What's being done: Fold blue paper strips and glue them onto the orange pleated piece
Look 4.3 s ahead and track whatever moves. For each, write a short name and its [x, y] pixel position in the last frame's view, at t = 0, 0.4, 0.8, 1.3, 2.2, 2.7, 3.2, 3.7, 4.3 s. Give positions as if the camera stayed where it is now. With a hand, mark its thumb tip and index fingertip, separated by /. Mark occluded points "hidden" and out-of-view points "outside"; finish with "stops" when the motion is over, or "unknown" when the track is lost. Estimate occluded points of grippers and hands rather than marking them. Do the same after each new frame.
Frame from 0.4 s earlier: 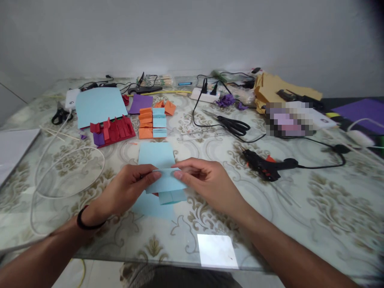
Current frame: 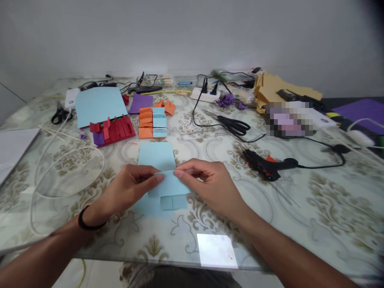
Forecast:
folded light blue paper piece: [170, 189] [169, 200] [168, 194] [167, 196] [159, 184] [169, 183] [173, 193] [168, 201] [192, 186]
left hand: [163, 177]/[155, 192] [165, 183]/[167, 194] [163, 180]/[163, 184] [167, 184]/[167, 187] [150, 166]/[150, 171] [166, 181]/[163, 175] [167, 185]/[165, 190] [166, 186]/[167, 191] [156, 182]/[154, 195]
right hand: [174, 173]/[173, 176] [169, 182]/[170, 186] [175, 175]/[178, 177] [169, 182]/[173, 181] [179, 174]/[185, 175] [167, 181]/[172, 184] [171, 179]/[171, 182] [169, 188]/[171, 190] [186, 166]/[190, 169]

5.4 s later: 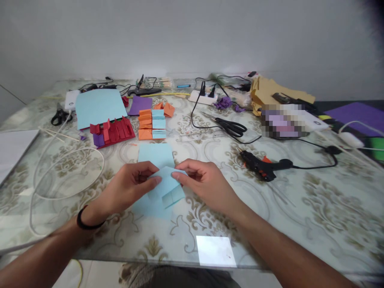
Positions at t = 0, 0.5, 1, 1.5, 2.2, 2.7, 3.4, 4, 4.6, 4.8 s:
folded light blue paper piece: [166, 186] [169, 195] [173, 189] [179, 192] [172, 187] [171, 193] [159, 165] [165, 175] [164, 166] [161, 161]
left hand: [163, 177]/[158, 182] [162, 181]/[163, 181] [161, 180]/[162, 176] [157, 184]/[164, 184] [165, 178]/[164, 183] [163, 184]/[158, 193] [149, 157]/[147, 162] [155, 171]/[160, 171] [163, 181]/[161, 165] [158, 172]/[154, 160]
right hand: [171, 175]/[172, 176] [169, 185]/[168, 183] [170, 182]/[169, 176] [182, 178]/[170, 182] [169, 180]/[167, 173] [168, 184]/[170, 193] [189, 161]/[187, 148] [169, 196]/[159, 187] [166, 187]/[170, 172] [163, 192]/[170, 173]

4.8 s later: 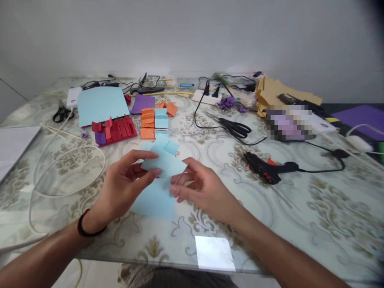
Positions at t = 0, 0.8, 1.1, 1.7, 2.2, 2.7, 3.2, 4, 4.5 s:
folded light blue paper piece: [164, 161] [165, 176] [164, 178] [167, 189] [170, 184] [168, 190] [163, 180] [169, 192] [161, 185]
left hand: [161, 172]/[156, 160] [167, 178]/[160, 180] [163, 175]/[159, 168] [159, 176]/[166, 176] [163, 182]/[166, 182] [165, 181]/[169, 184] [162, 170]/[156, 170] [171, 185]/[159, 199] [163, 172]/[154, 192]
right hand: [165, 192]/[173, 173] [172, 179]/[181, 185] [174, 176]/[179, 182] [177, 176]/[174, 175] [174, 176]/[174, 176] [173, 180]/[172, 185] [165, 192]/[181, 191] [171, 181]/[185, 194] [171, 194]/[165, 177]

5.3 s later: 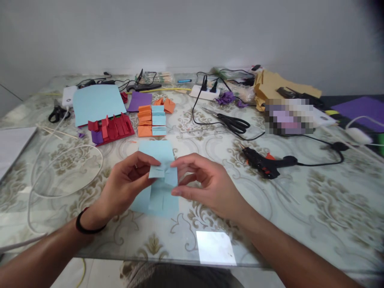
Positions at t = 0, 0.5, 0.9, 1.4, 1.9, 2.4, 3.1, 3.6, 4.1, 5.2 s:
folded light blue paper piece: [163, 182] [171, 186] [170, 184] [169, 186] [170, 186] [165, 185] [165, 184] [178, 176] [185, 188] [181, 190]
left hand: [161, 174]/[159, 167] [162, 175]/[158, 179] [163, 180]/[160, 175] [163, 176]/[151, 182] [168, 183]/[158, 180] [164, 177]/[156, 175] [162, 174]/[152, 173] [175, 172]/[165, 154] [181, 176]/[172, 188] [176, 175]/[170, 185]
right hand: [169, 197]/[171, 169] [171, 178]/[175, 174] [170, 176]/[178, 177] [166, 179]/[183, 181] [167, 181]/[174, 166] [167, 181]/[169, 169] [169, 177]/[182, 176] [178, 175]/[183, 164] [180, 178]/[195, 181] [181, 174]/[196, 187]

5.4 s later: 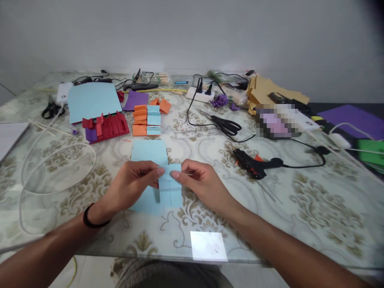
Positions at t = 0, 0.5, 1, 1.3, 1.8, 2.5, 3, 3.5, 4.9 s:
folded light blue paper piece: [170, 185] [171, 188] [170, 188] [171, 188] [169, 188] [170, 189] [173, 189] [165, 170] [169, 177]
left hand: [165, 171]/[161, 184] [165, 171]/[160, 185] [162, 172]/[162, 170] [168, 180]/[169, 179] [168, 181]/[159, 168] [166, 176]/[153, 191] [169, 177]/[160, 188] [157, 161]/[156, 166] [160, 175]/[165, 172]
right hand: [169, 175]/[183, 181] [171, 173]/[174, 172] [172, 172]/[174, 164] [173, 170]/[177, 163] [165, 183]/[167, 176] [170, 177]/[186, 185] [168, 178]/[180, 185] [174, 179]/[165, 161] [178, 180]/[170, 167]

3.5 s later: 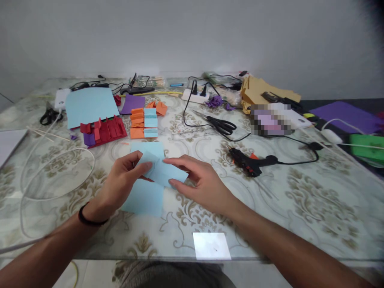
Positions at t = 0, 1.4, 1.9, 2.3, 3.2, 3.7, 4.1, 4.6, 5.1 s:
folded light blue paper piece: [162, 171] [166, 179] [163, 179] [162, 176] [166, 175] [169, 178] [170, 183] [171, 182] [155, 175]
left hand: [154, 163]/[153, 168] [158, 176]/[162, 174] [157, 177]/[168, 173] [160, 169]/[155, 169] [162, 174]/[162, 169] [161, 176]/[159, 171] [156, 185]/[163, 171] [161, 191]/[169, 173] [142, 178]/[149, 160]
right hand: [171, 180]/[162, 163] [175, 180]/[167, 168] [170, 180]/[167, 184] [173, 178]/[168, 176] [167, 183]/[171, 184] [174, 177]/[173, 161] [176, 178]/[174, 172] [176, 184]/[175, 169] [181, 189]/[164, 169]

